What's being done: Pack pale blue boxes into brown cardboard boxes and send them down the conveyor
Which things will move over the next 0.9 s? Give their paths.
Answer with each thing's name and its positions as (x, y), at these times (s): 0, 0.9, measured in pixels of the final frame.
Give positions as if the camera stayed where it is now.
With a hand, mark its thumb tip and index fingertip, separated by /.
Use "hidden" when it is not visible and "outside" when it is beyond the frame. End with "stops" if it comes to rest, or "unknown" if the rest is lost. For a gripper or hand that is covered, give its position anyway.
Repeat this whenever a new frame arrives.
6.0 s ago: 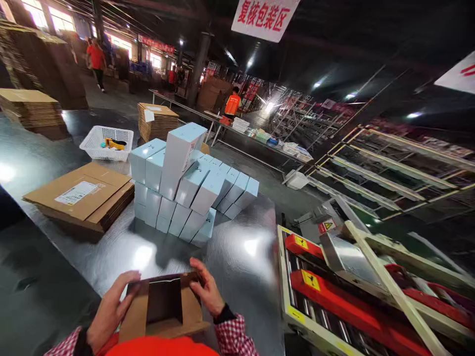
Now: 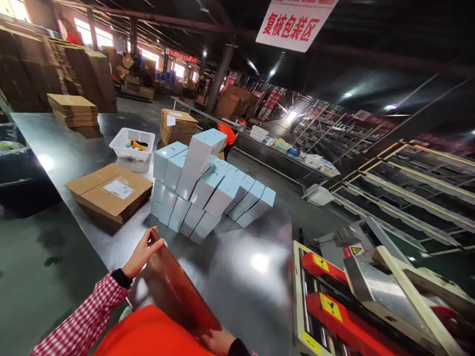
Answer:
brown cardboard box: (180, 290) (170, 292)
left hand: (162, 238)/(158, 228) (141, 290)/(158, 270)

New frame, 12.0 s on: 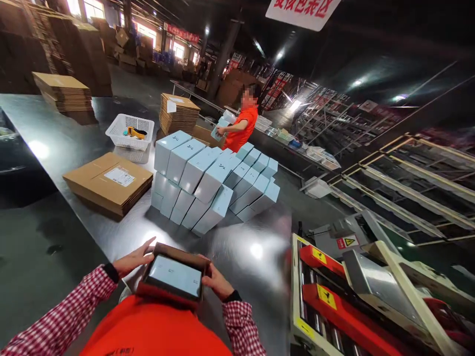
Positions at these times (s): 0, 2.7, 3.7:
brown cardboard box: (110, 178) (137, 242) (165, 279)
right hand: (201, 277)/(199, 256) (195, 270)/(196, 237) (198, 256)/(191, 241)

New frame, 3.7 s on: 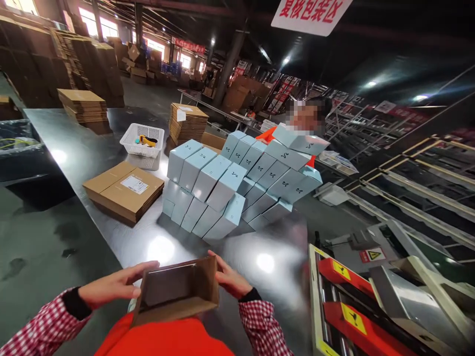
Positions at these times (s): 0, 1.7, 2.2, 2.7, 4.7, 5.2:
brown cardboard box: (178, 291) (153, 253) (166, 271) (183, 297) hidden (348, 282)
pale blue box: (226, 218) (257, 232) (201, 278) (180, 296) hidden hidden
left hand: (143, 286)/(161, 263) (122, 232)/(126, 238) unknown
right hand: (212, 269)/(203, 251) (270, 257)/(268, 241) (247, 324)/(233, 270) (223, 296)/(208, 270) unknown

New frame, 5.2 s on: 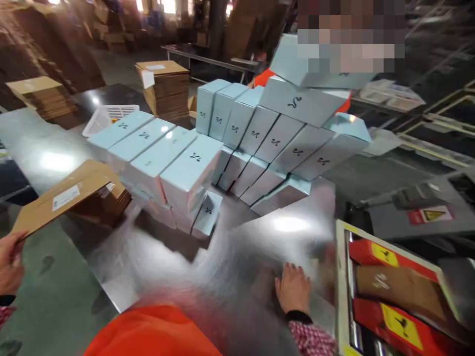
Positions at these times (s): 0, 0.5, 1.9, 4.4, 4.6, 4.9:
brown cardboard box: hidden (105, 288) (139, 314) hidden (159, 311) (136, 332)
pale blue box: (190, 174) (190, 174) (190, 174) (137, 333) (161, 306) (146, 319)
right hand: (279, 273)/(279, 262) (146, 342)/(153, 284) (158, 302)/(178, 263) outside/(142, 322) outside/(169, 293) outside/(173, 296)

